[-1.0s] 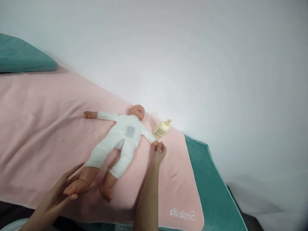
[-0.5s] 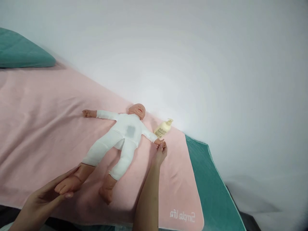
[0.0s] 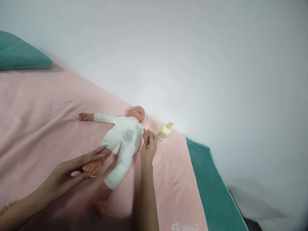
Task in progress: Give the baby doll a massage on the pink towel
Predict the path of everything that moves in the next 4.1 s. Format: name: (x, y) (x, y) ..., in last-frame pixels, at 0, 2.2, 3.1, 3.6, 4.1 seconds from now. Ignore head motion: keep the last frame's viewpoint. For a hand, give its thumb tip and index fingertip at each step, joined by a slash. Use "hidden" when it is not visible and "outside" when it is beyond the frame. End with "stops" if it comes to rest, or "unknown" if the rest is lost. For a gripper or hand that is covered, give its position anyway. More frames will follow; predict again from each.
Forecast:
right hand: (147, 137)/(147, 129) (144, 141)/(147, 135) (159, 141)/(161, 141) (162, 143)/(159, 146) (140, 141)/(144, 135)

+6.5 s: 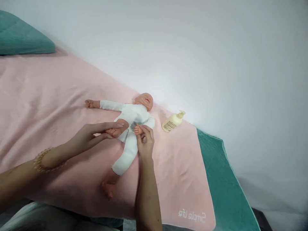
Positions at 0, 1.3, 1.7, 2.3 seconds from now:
left hand: (113, 132)/(119, 125) (74, 183)/(89, 176) (90, 156)/(104, 148) (115, 125)/(118, 117)
right hand: (139, 133)/(138, 126) (172, 135)/(170, 136) (157, 131)/(161, 127) (141, 133)/(137, 126)

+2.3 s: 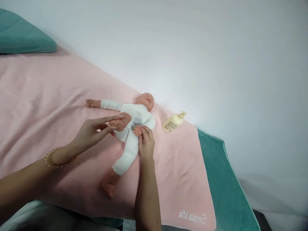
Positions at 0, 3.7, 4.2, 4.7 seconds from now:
right hand: (142, 134)/(138, 126) (112, 198)/(131, 178) (109, 182)/(117, 169) (128, 174)/(138, 157)

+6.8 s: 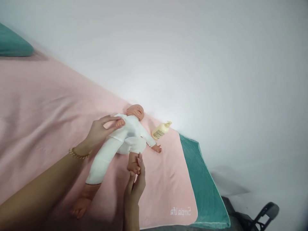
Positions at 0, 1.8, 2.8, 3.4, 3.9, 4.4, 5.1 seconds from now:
right hand: (134, 169)/(138, 157) (130, 189)/(133, 175) (135, 170)/(140, 157) (115, 207)/(120, 190) (132, 185)/(137, 172) (137, 155)/(141, 145) (125, 191)/(128, 178)

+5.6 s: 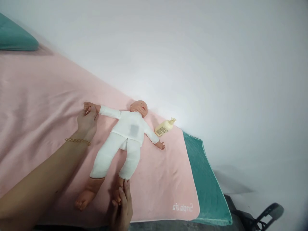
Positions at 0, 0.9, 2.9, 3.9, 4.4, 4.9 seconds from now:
left hand: (95, 107)/(95, 107) (128, 127)/(130, 122) (126, 124)/(125, 118) unknown
right hand: (116, 201)/(120, 188) (139, 149)/(142, 140) (131, 169)/(134, 159) (124, 189)/(127, 178) (120, 195)/(122, 186) (134, 170)/(138, 160)

